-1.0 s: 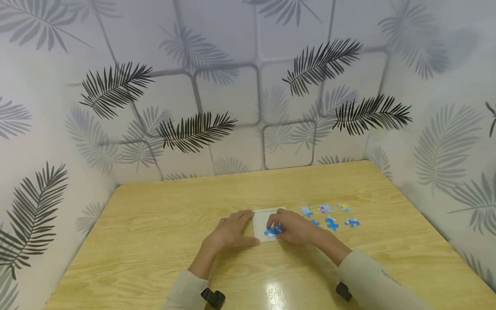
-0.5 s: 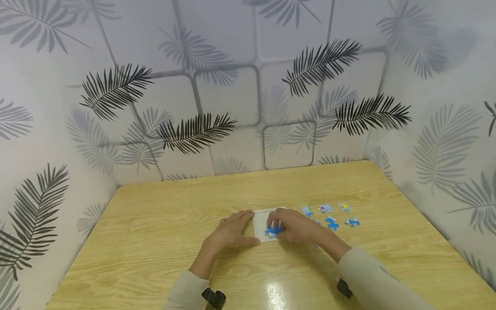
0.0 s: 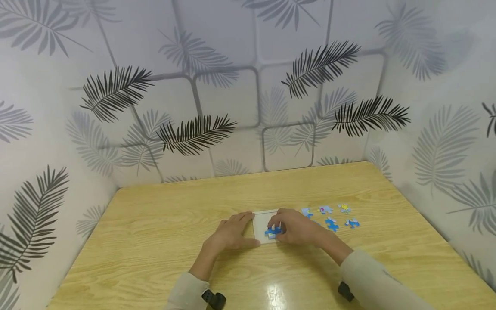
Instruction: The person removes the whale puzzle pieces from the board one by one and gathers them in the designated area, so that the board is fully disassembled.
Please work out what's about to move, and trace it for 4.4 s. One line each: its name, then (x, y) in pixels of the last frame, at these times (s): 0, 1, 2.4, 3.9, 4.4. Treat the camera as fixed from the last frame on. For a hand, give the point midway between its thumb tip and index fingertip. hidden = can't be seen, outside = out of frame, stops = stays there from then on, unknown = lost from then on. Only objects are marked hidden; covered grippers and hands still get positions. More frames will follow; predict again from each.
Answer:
blue puzzle edge piece: (274, 232) (337, 239) hidden (340, 241) (340, 241)
light blue puzzle corner piece: hidden (284, 231) (284, 232) (331, 220) (361, 239)
right hand: (272, 227) (332, 234) (282, 228) (327, 216) (353, 233)

